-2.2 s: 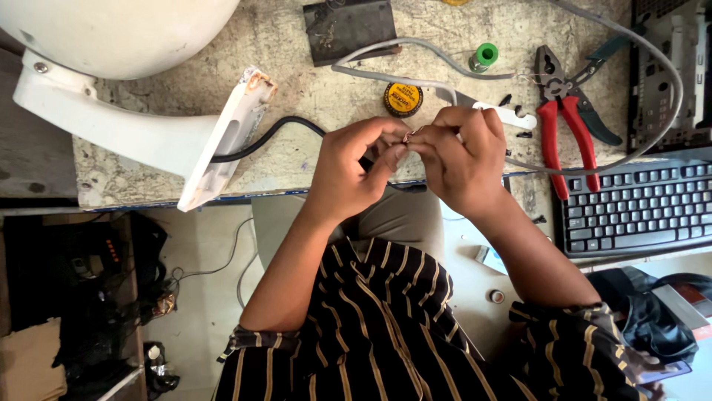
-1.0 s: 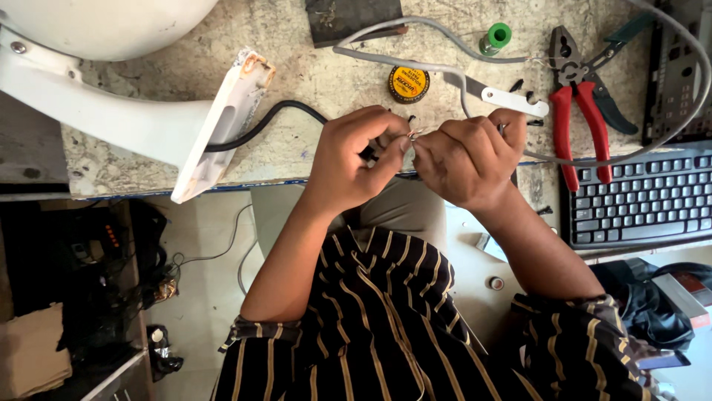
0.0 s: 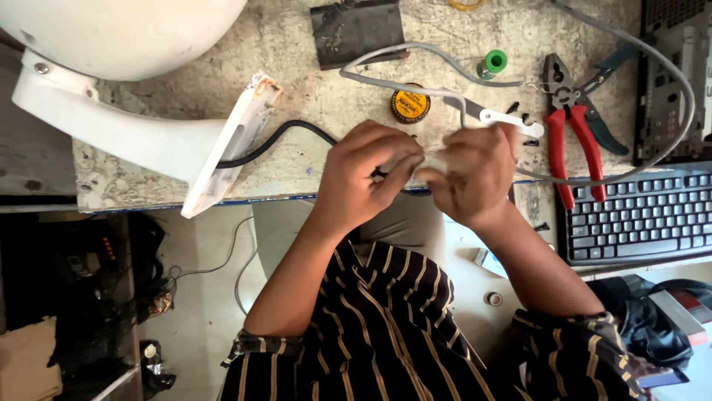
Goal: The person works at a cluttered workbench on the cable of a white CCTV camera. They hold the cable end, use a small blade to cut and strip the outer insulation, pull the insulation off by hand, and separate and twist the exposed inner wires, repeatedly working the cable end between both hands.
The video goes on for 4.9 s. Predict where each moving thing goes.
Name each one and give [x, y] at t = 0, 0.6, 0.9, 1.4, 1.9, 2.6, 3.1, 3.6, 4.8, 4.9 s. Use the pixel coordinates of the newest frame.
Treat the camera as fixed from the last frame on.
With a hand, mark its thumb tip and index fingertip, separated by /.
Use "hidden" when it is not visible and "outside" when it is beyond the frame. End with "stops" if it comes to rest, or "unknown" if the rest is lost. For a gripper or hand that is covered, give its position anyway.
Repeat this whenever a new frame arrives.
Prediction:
black camera cable: [327, 137] [317, 137] [314, 137] [308, 134] [313, 136] [312, 136] [315, 138] stops
left hand: [416, 161]/[416, 149] [400, 151]/[395, 146] [392, 142]/[386, 140] [380, 144]/[381, 127] [396, 151]/[393, 143] [388, 140]/[385, 134] [399, 154]/[401, 141] [399, 161]/[398, 141] [401, 156]/[396, 149] [399, 154]/[394, 149]
right hand: [416, 165]/[443, 148] [406, 166]/[404, 165] [403, 164]/[402, 166] [405, 166]/[408, 166] [404, 164]/[404, 163] stops

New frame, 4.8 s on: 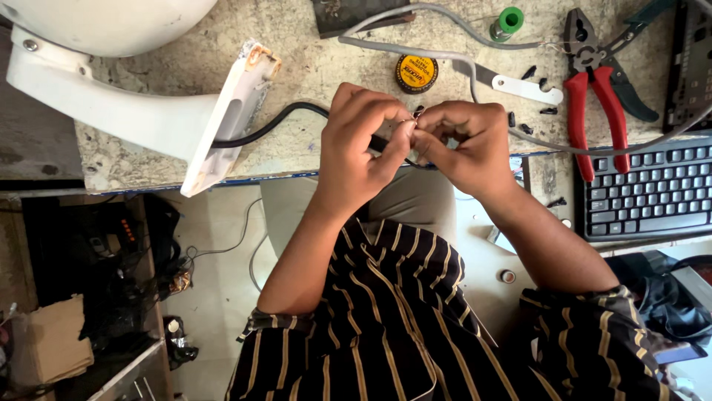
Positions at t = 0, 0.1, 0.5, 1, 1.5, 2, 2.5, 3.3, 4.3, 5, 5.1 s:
black camera cable: [323, 111] [321, 112] [320, 113] [323, 111] [322, 110] [319, 111] [301, 110] [341, 147] [295, 116] [289, 113] [289, 112]
left hand: [407, 125]/[402, 117] [405, 123]/[400, 117] [399, 117]/[394, 108] [416, 127]/[412, 115] [411, 123]/[412, 112] [411, 125]/[408, 114] [394, 126]/[387, 121] [343, 130]/[336, 123] [400, 137]/[396, 121] [389, 136]/[388, 122] [391, 136]/[389, 122]
right hand: [414, 133]/[416, 130] [415, 133]/[416, 129] [416, 135]/[421, 133] [412, 133]/[414, 133] [413, 132]/[415, 132] [412, 132]/[415, 132] [400, 145]/[400, 132] [390, 153]/[409, 146] [402, 146]/[408, 145] stops

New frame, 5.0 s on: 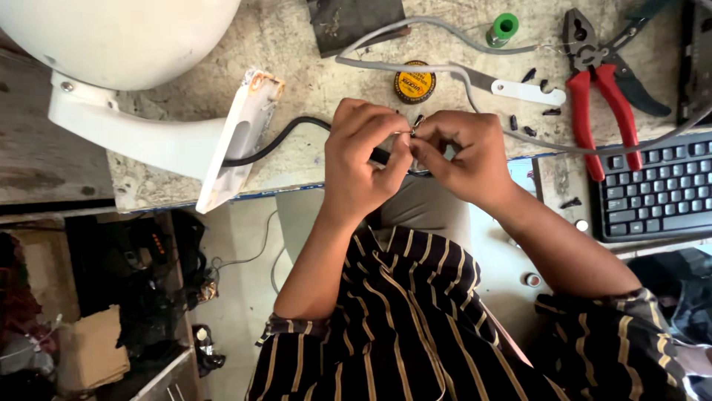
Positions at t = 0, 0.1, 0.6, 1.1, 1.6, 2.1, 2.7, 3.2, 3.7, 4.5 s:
left hand: [404, 138]/[402, 127] [405, 138]/[403, 127] [403, 137]/[395, 128] [404, 128]/[402, 118] [410, 138]/[404, 130] [400, 135]/[402, 131] [415, 145]/[406, 137] [406, 144]/[400, 138] [407, 144]/[403, 136] [390, 131]/[385, 130]

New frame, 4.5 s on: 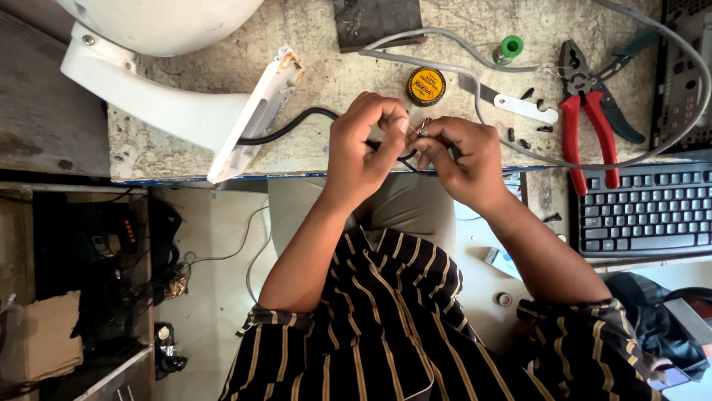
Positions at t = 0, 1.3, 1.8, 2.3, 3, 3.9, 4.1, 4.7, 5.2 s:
left hand: [403, 122]/[399, 121] [409, 143]/[407, 132] [421, 141]/[410, 125] [425, 147]/[425, 135] [418, 139]/[418, 130] [436, 141]/[420, 121] [418, 135]/[415, 124] [417, 135]/[412, 130] [423, 146]/[418, 135]
right hand: [422, 140]/[421, 141] [419, 145]/[422, 143] [421, 146]/[424, 144] [423, 146]/[427, 140] [418, 144]/[428, 147] [427, 148]/[427, 146] [422, 146]/[426, 146] [424, 146]/[427, 137] [444, 131]/[450, 137]

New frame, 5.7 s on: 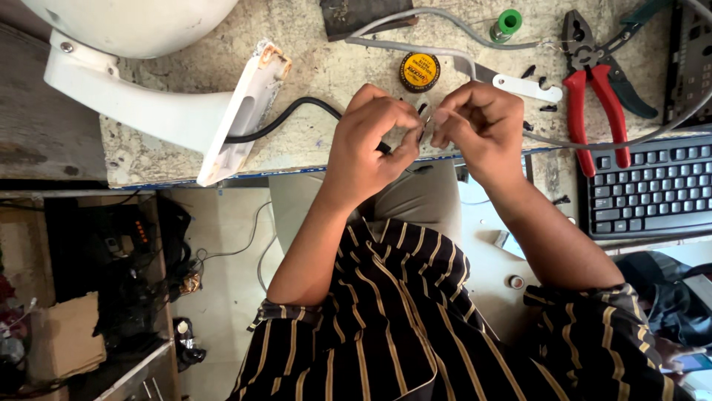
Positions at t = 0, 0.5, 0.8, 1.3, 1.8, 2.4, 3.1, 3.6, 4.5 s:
left hand: [415, 137]/[410, 125] [409, 130]/[403, 123] [419, 147]/[413, 139] [423, 143]/[417, 135] [418, 139]/[410, 133] [424, 146]/[418, 140] [431, 150]/[425, 142] [425, 142]/[421, 131] [418, 129]/[412, 122]
right hand: [443, 114]/[444, 119] [452, 121]/[447, 124] [446, 120]/[440, 123] [446, 125]/[449, 110] [449, 124]/[453, 104] [450, 120]/[460, 105] [464, 125]/[461, 108] [447, 113]/[453, 108] [435, 122]/[464, 80]

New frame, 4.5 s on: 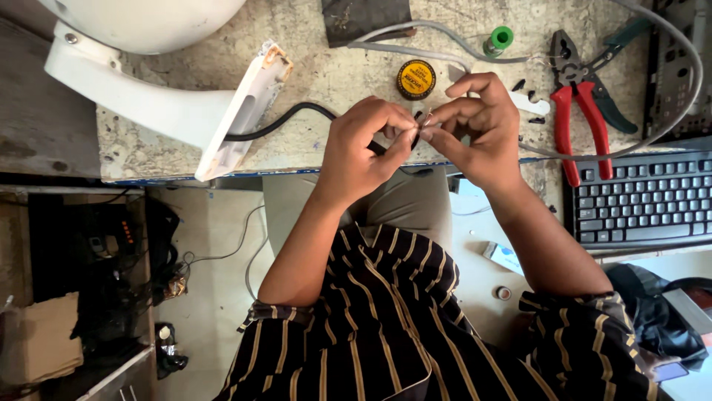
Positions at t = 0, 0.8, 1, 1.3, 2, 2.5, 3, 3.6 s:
left hand: [412, 134]/[406, 128] [423, 144]/[421, 126] [423, 142]/[421, 130] [423, 140]/[417, 132] [412, 135]/[414, 128] [416, 133]/[416, 122] [416, 136]/[415, 130] [412, 138]/[414, 131]
right hand: [427, 129]/[456, 91] [437, 131]/[455, 110] [437, 132]/[456, 118] [436, 135]/[433, 124] [431, 126]/[434, 124] [447, 114]/[451, 115] [437, 131]/[437, 116] [426, 135]/[428, 124]

